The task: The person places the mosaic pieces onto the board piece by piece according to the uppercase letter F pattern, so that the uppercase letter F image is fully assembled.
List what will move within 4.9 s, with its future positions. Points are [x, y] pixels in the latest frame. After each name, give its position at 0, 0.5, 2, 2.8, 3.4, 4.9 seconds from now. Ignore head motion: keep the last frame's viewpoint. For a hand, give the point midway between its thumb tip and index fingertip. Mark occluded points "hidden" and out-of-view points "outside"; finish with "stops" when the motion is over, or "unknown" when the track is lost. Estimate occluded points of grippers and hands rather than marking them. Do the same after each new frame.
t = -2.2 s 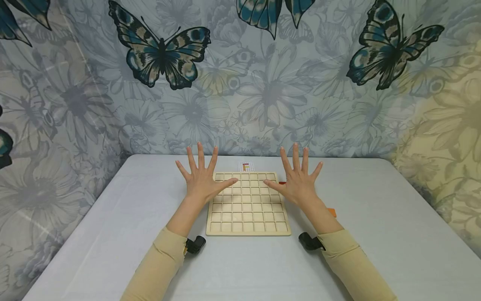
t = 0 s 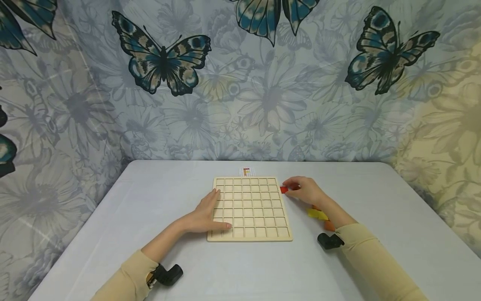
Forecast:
red square tile: [284, 190] [285, 190] [254, 187] [239, 187] stops
right hand: [292, 189] [292, 190] [261, 188] [247, 190] [244, 190] [279, 182]

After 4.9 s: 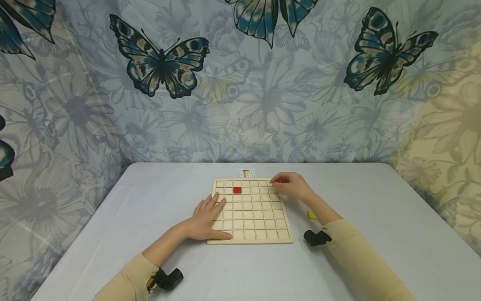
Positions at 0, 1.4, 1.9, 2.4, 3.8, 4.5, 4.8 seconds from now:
red square tile: hidden [291, 183] [285, 182] [271, 184] [249, 189] stops
right hand: [279, 184] [299, 183] [291, 183] [278, 184] [254, 191] [253, 188] [256, 187]

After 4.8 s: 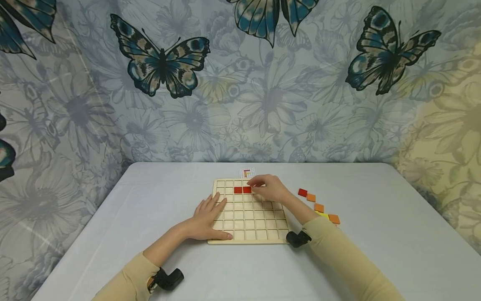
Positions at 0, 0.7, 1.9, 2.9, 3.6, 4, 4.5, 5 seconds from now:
red square tile: [303, 192] hidden [303, 192] [289, 190] [273, 189] [264, 190] [259, 190] [256, 190]
right hand: [257, 187] [287, 184] [309, 192] [297, 190] [279, 189] [271, 190] [265, 190] [264, 189]

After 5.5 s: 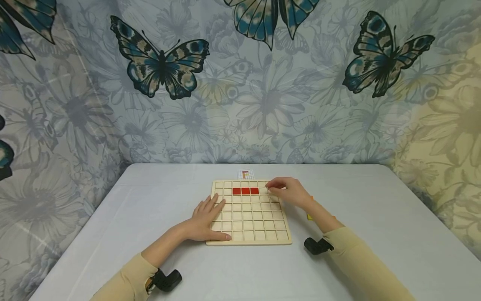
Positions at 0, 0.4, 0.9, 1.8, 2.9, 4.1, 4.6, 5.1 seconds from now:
orange square tile: [309, 199] [309, 199] [309, 199] [305, 198] [283, 200] [249, 201] [241, 200] [238, 199]
right hand: [275, 189] [295, 191] [313, 197] [311, 200] [290, 199] [255, 202] [247, 202] [243, 200]

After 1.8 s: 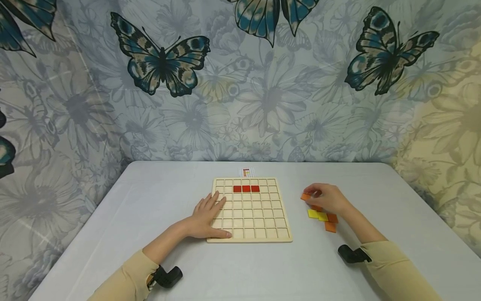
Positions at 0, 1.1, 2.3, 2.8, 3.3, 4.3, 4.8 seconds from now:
orange square tile: [306, 196] [284, 198] [249, 199] [241, 198] [238, 197] stops
right hand: [312, 198] [291, 197] [256, 200] [247, 200] [244, 198] [246, 195] [264, 198]

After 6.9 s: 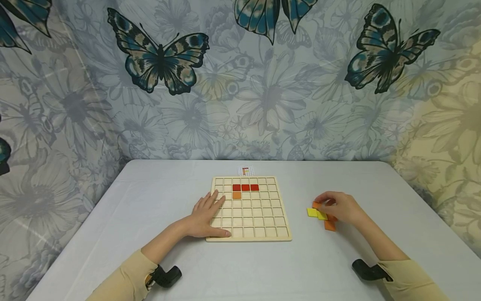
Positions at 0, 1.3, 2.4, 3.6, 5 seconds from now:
orange square tile: [316, 205] [298, 202] [264, 203] [239, 203] [237, 203]
right hand: [323, 206] [306, 203] [271, 205] [246, 204] [264, 206]

